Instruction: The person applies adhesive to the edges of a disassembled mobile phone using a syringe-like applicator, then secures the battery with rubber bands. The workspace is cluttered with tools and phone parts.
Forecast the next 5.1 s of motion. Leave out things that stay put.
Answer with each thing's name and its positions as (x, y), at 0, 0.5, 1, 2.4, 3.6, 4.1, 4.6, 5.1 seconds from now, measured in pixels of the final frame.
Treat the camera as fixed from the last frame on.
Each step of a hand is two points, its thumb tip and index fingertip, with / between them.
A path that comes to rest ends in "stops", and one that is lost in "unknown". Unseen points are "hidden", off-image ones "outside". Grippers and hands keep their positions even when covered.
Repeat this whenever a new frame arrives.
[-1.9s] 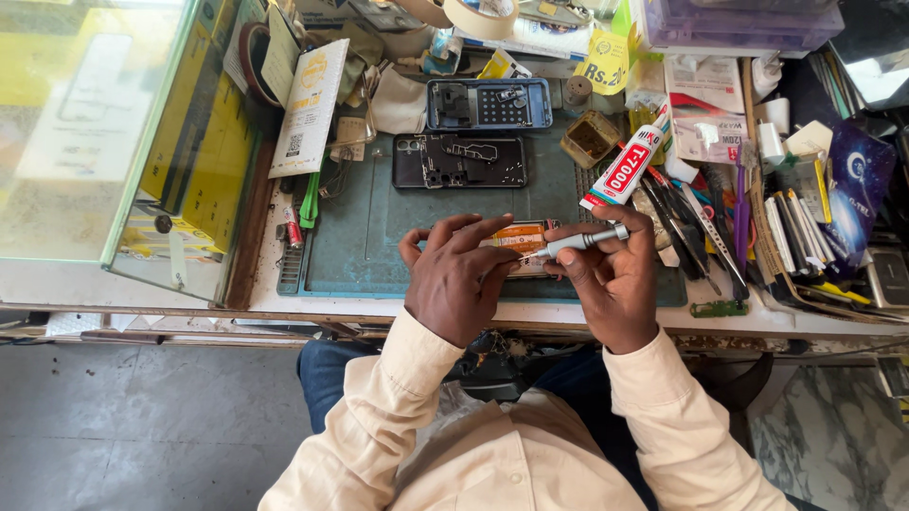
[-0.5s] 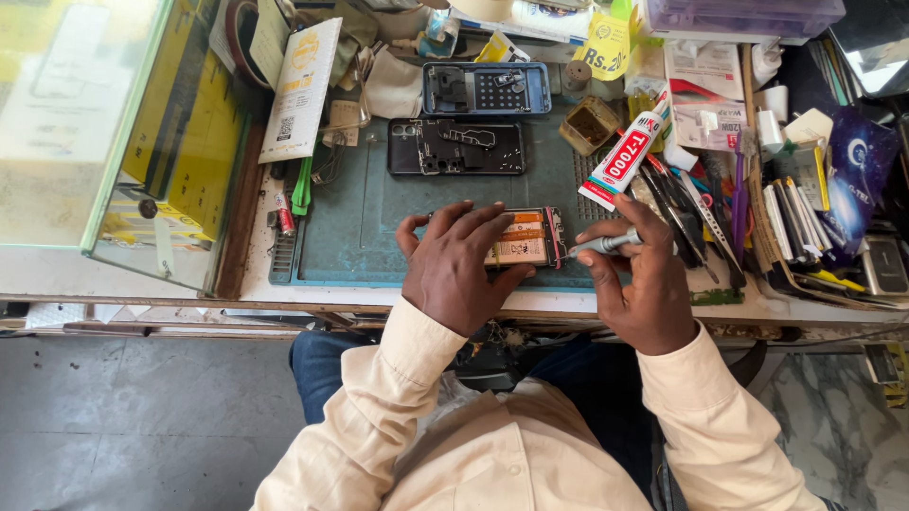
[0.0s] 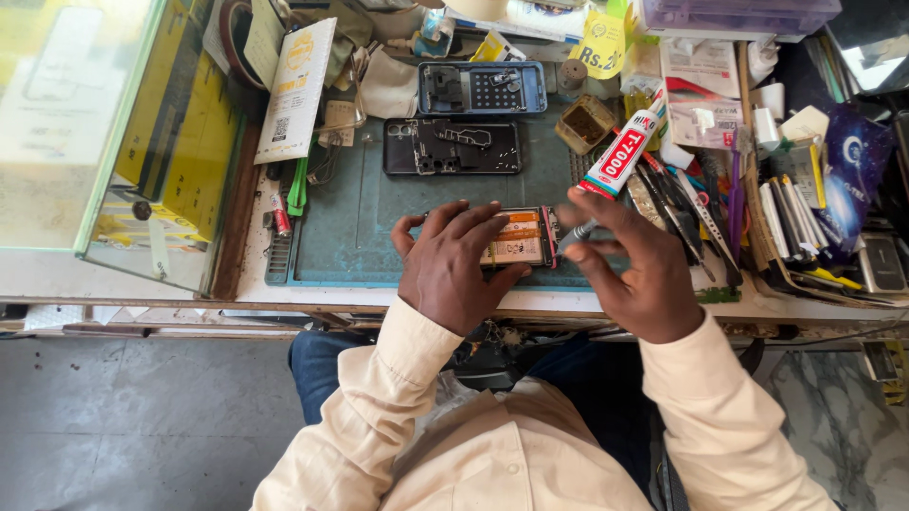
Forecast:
silver precision screwdriver: (578, 236) (587, 237) (582, 239) (580, 248) (636, 224) stops
left hand: (522, 273)/(501, 221) (524, 274)/(503, 221) (521, 273)/(500, 222) (522, 281)/(500, 224) (533, 199)/(519, 126) (537, 170)/(529, 112) (525, 159)/(522, 108) (513, 149)/(500, 104)
right hand: (571, 251)/(578, 194) (564, 252)/(583, 191) (560, 255)/(582, 193) (561, 264)/(574, 205) (617, 231)/(694, 166) (614, 234)/(691, 168) (618, 234)/(697, 170) (619, 237)/(698, 172)

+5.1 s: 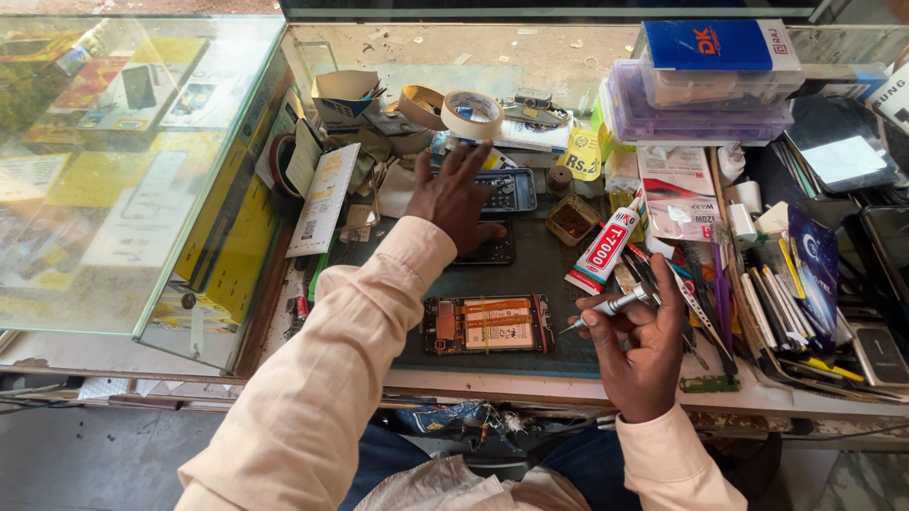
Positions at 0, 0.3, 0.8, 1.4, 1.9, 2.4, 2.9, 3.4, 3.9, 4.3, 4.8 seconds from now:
silver precision screwdriver: (611, 307) (610, 306) (652, 274) (542, 176) (552, 184) (534, 317) (526, 326) (527, 325) (524, 327) (523, 328) (593, 300)
left hand: (500, 237)/(488, 200) (502, 240)/(501, 195) (495, 278)/(485, 225) (487, 357)/(460, 290) (480, 347)/(455, 286) (471, 343)/(464, 321) (468, 342)/(466, 332) (465, 347)/(470, 331) (466, 349)/(470, 338) (468, 351)/(470, 339) (485, 365)/(472, 296)
right hand: (591, 316)/(656, 257) (590, 314)/(652, 256) (630, 279)/(678, 250) (527, 185)/(546, 158) (542, 190)/(562, 162) (535, 325)/(557, 297) (526, 336)/(545, 310) (524, 333)/(544, 294) (527, 340)/(539, 299) (520, 339)/(538, 296) (589, 305)/(620, 257)

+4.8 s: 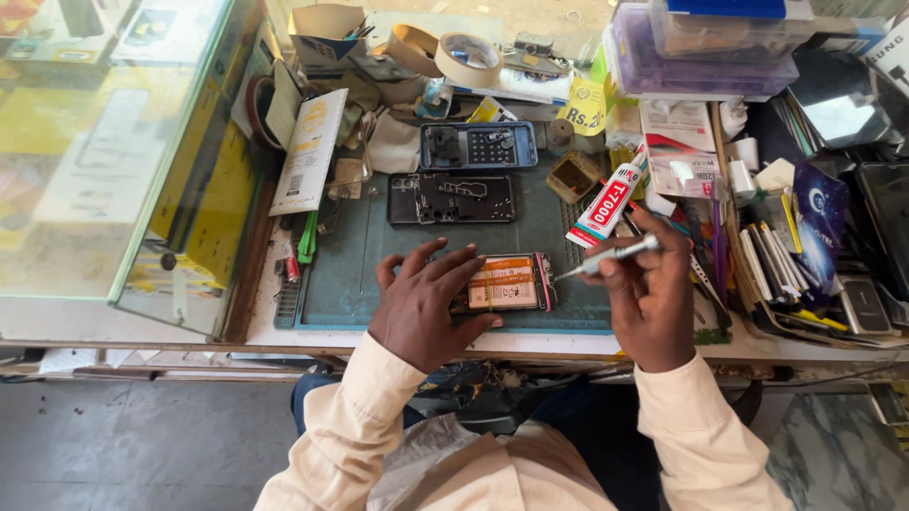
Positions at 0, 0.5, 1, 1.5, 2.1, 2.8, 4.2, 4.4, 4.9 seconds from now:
silver precision screwdriver: (608, 257) (594, 281) (584, 279) (589, 274) (589, 275) (581, 276) (567, 122) (532, 117) (557, 122)
right hand: (604, 262)/(638, 213) (592, 290)/(603, 242) (570, 295)/(578, 241) (573, 289)/(582, 238) (575, 291)/(586, 235) (568, 294)/(580, 234) (548, 139)/(561, 94) (523, 127)/(534, 93) (545, 134)/(563, 92)

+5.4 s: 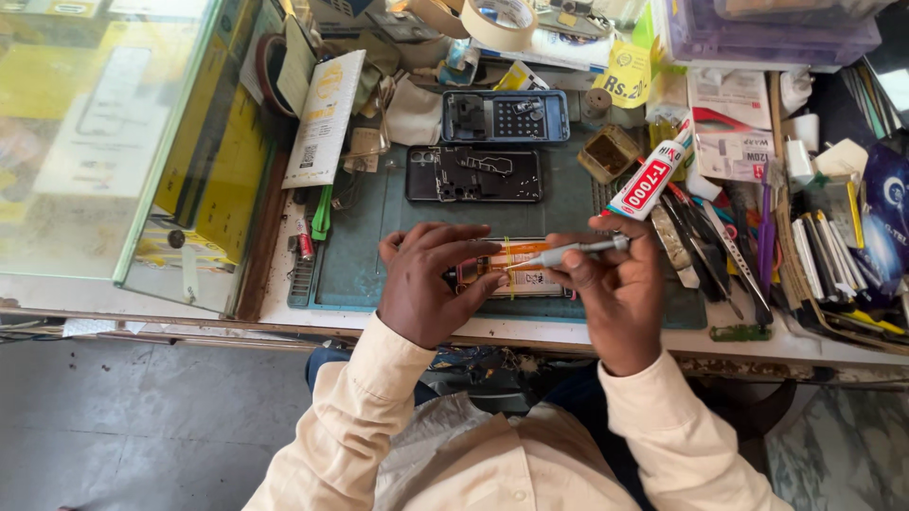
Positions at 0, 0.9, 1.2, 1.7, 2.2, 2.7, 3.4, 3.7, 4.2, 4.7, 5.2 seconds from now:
silver precision screwdriver: (571, 253) (564, 260) (560, 261) (557, 265) (606, 249) (604, 220) (579, 210) (580, 205) (572, 209) (572, 210) (578, 206)
left hand: (498, 284)/(495, 250) (496, 284)/(496, 269) (496, 282)/(500, 270) (497, 282)/(498, 273) (516, 308)/(497, 233) (509, 306)/(495, 236) (510, 304)/(493, 238) (510, 300)/(494, 235) (509, 304)/(490, 241) stops
right hand: (572, 257)/(596, 221) (562, 266)/(585, 233) (557, 271)/(581, 232) (550, 274)/(578, 228) (600, 256)/(642, 207) (591, 225)/(619, 172) (567, 227)/(574, 163) (564, 223)/(576, 161) (557, 230)/(562, 167) (560, 231)/(566, 160) (564, 223)/(571, 159)

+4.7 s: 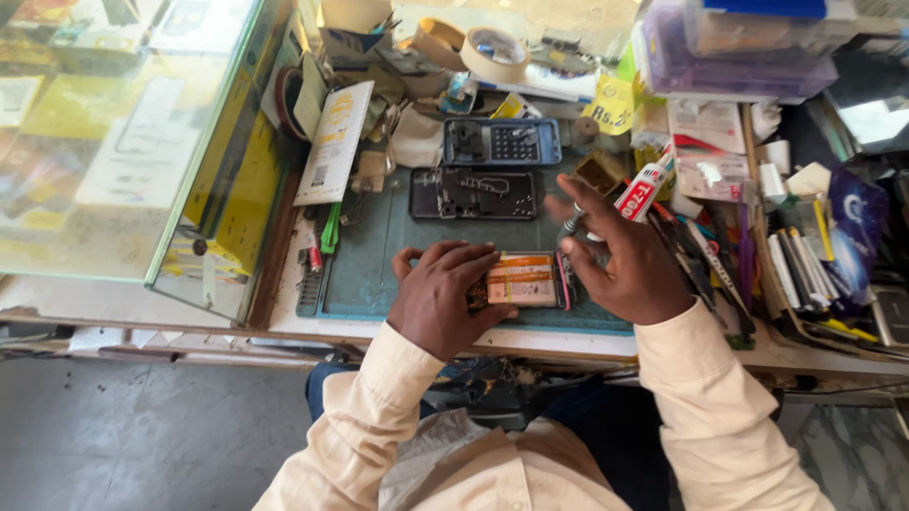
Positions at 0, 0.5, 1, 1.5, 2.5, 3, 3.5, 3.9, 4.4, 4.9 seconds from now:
silver precision screwdriver: (571, 223) (576, 219) (577, 219) (574, 220) (590, 115) (562, 117) (571, 115) (564, 227) (552, 248) (550, 250)
left hand: (512, 313)/(496, 253) (508, 313)/(493, 252) (508, 311)/(495, 250) (513, 312)/(497, 247) (511, 315)/(497, 254) (510, 317)/(497, 258) (511, 318)/(496, 259) (495, 290)/(491, 254) (498, 288)/(495, 276) (494, 289)/(494, 275)
right hand: (559, 242)/(565, 177) (563, 235)/(570, 176) (558, 238)/(571, 174) (558, 244)/(568, 178) (575, 126)/(598, 90) (548, 132)/(565, 97) (555, 127)/(575, 90) (558, 234)/(578, 187) (548, 253)/(566, 209) (545, 259)/(565, 212)

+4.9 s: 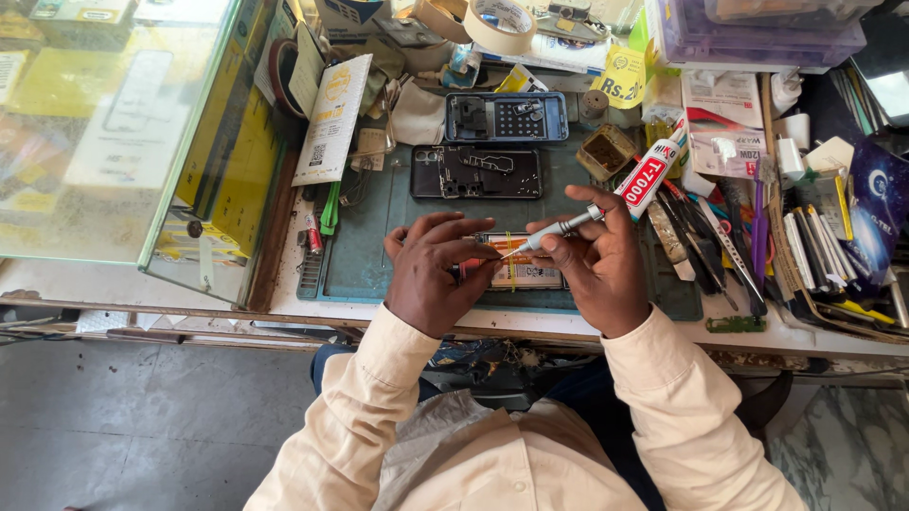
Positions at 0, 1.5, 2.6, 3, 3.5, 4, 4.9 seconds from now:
silver precision screwdriver: (554, 231) (612, 209) (609, 198) (601, 195) (601, 189) (599, 196) (603, 196)
left hand: (495, 271)/(495, 256) (514, 296)/(499, 226) stops
right hand: (548, 240)/(571, 191) (601, 221)/(624, 169) (585, 215)/(607, 153) (587, 217)/(603, 150) (583, 207)/(605, 141) (583, 208)/(600, 145) (588, 214)/(602, 157)

